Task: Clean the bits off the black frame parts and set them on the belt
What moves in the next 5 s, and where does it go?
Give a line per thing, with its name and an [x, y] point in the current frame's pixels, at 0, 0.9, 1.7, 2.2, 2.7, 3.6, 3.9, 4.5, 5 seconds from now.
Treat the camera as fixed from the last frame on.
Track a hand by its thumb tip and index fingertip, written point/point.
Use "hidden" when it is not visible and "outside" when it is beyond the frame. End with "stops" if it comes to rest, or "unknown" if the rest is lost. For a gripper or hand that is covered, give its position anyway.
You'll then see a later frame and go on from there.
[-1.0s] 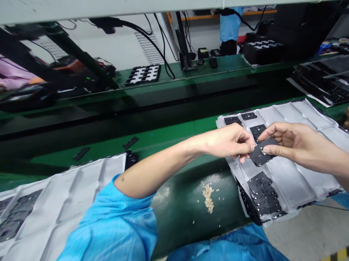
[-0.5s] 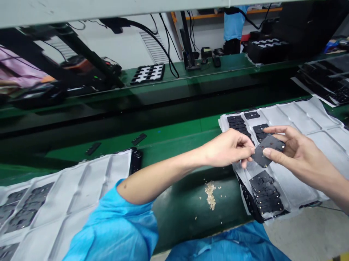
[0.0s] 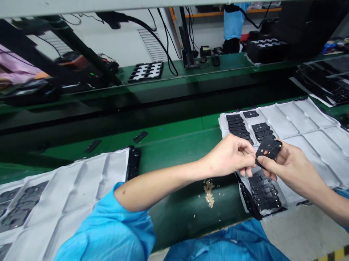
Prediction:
black frame part: [268, 152] [269, 153] [268, 157] [269, 156] [268, 162] [275, 157] [275, 159] [271, 162] [269, 163]
left hand: [257, 165]/[256, 164] [260, 170]/[259, 170] [256, 175]/[256, 176] [267, 176]/[256, 177] [259, 168]/[247, 170] [267, 160]/[257, 175] [262, 165]/[254, 170] [251, 170]/[252, 171] [251, 172]/[250, 171]
right hand: [251, 158]/[265, 158] [257, 165]/[265, 163] [252, 170]/[261, 167] [253, 170]/[262, 168] [257, 167]/[265, 163] [264, 161]/[274, 166] [263, 161]/[274, 167] [259, 165]/[271, 169] [260, 165]/[271, 167]

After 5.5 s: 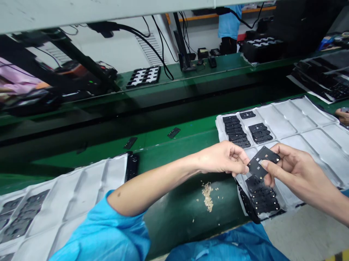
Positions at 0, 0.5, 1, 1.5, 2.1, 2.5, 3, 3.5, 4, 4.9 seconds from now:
black frame part: [263, 162] [262, 130] [257, 123] stops
black frame part: hidden [257, 181] [257, 181] [257, 181] [257, 181] [258, 183] [263, 144] [253, 119] [255, 123] [255, 123]
black frame part: hidden [260, 187] [260, 187] [260, 187] [260, 187] [260, 187] [260, 187] [260, 187] [258, 184] [253, 117]
left hand: [254, 180]/[247, 170] [253, 132]/[251, 134] [252, 125]/[251, 122] [248, 117]/[247, 111] [247, 117]/[250, 114] [253, 118]/[254, 122] [272, 129]/[265, 132] [253, 116]/[250, 118] [254, 122]/[253, 119] [252, 112]/[250, 116]
right hand: [253, 164]/[266, 163] [263, 126]/[266, 123] [262, 122]/[266, 122] [264, 124]/[266, 127] [262, 184]/[253, 177] [266, 181]/[258, 179] [264, 148]/[266, 147] [262, 179]/[255, 168] [266, 187]/[259, 181] [261, 160]/[258, 149]

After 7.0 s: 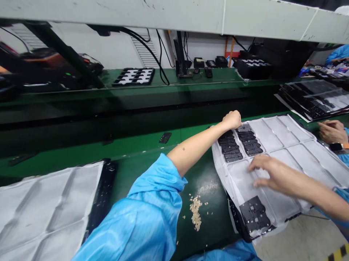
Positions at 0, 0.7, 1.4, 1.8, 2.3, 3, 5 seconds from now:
black frame part: [252, 207] [254, 177] [245, 127] [245, 128] [245, 127] [245, 127] hidden
black frame part: [165, 138] [165, 138] [165, 138] [165, 138] [165, 138] [165, 138] [183, 159]
left hand: [240, 126]/[241, 126] [248, 126]/[245, 129] [238, 128]/[242, 127] [237, 127]/[240, 127] [242, 150]/[244, 153] [244, 170]/[244, 173] [191, 148]/[193, 152]
right hand: [254, 181]/[250, 173] [255, 175]/[257, 175] [242, 123]/[248, 122] [245, 122]/[246, 121] [262, 235]/[254, 224] unknown

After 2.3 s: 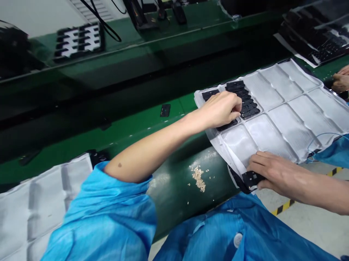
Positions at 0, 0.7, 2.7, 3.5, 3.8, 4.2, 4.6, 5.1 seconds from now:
black frame part: [253, 178] hidden hidden hidden hidden [308, 89] stops
black frame part: [165, 110] [165, 110] [177, 124] [161, 182] [182, 177] [193, 181] [185, 183] [175, 186]
left hand: [235, 115]/[237, 117] [238, 136]/[238, 139] [175, 121]/[178, 126] [154, 186]/[161, 186] [174, 181]/[181, 174] [187, 184]/[193, 182] [186, 186]/[190, 184] [177, 187]/[182, 191]

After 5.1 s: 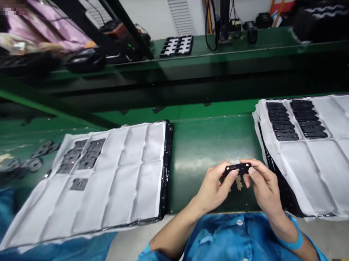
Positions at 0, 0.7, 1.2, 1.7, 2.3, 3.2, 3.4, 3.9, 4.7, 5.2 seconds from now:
black frame part: [238, 169] [232, 169] [230, 170] [229, 172] [230, 175] [229, 175] [227, 173] [230, 177] [230, 182] [230, 180]
left hand: [238, 171]/[236, 177] [228, 174]/[227, 180] [227, 172]/[225, 179] [220, 167]/[220, 179] [221, 170]/[220, 182] [221, 170]/[227, 174] [219, 167]/[225, 171] [222, 172]/[228, 176] [220, 174]/[227, 180] [221, 173]/[228, 179]
right hand: [250, 167]/[241, 163] [237, 165]/[231, 167] [241, 173]/[231, 168] [236, 173]/[230, 176] [235, 174]/[229, 176] [235, 177]/[229, 178] [234, 174]/[228, 177] [238, 181]/[230, 174] [237, 181]/[233, 179] [239, 179]/[233, 177]

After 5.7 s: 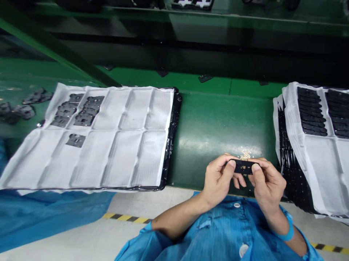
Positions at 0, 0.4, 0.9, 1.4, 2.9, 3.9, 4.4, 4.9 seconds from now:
black frame part: [243, 167] [242, 168] [240, 166] [238, 161] [233, 147] [222, 113] stops
black frame part: [206, 78] [206, 78] [206, 78] [206, 78] [206, 78] [206, 78] [243, 64] outside
left hand: [238, 159]/[240, 166] [237, 162]/[240, 167] [239, 158]/[240, 166] [236, 157]/[234, 162] [228, 141]/[230, 145] [217, 120]/[218, 112] [239, 83]/[236, 80] [255, 148]/[247, 155]
right hand: [254, 165]/[247, 165] [252, 163]/[245, 164] [250, 160]/[246, 166] [248, 155]/[246, 161] [243, 157]/[240, 152] [256, 161]/[247, 157] [260, 162]/[250, 162] [263, 160]/[263, 147]

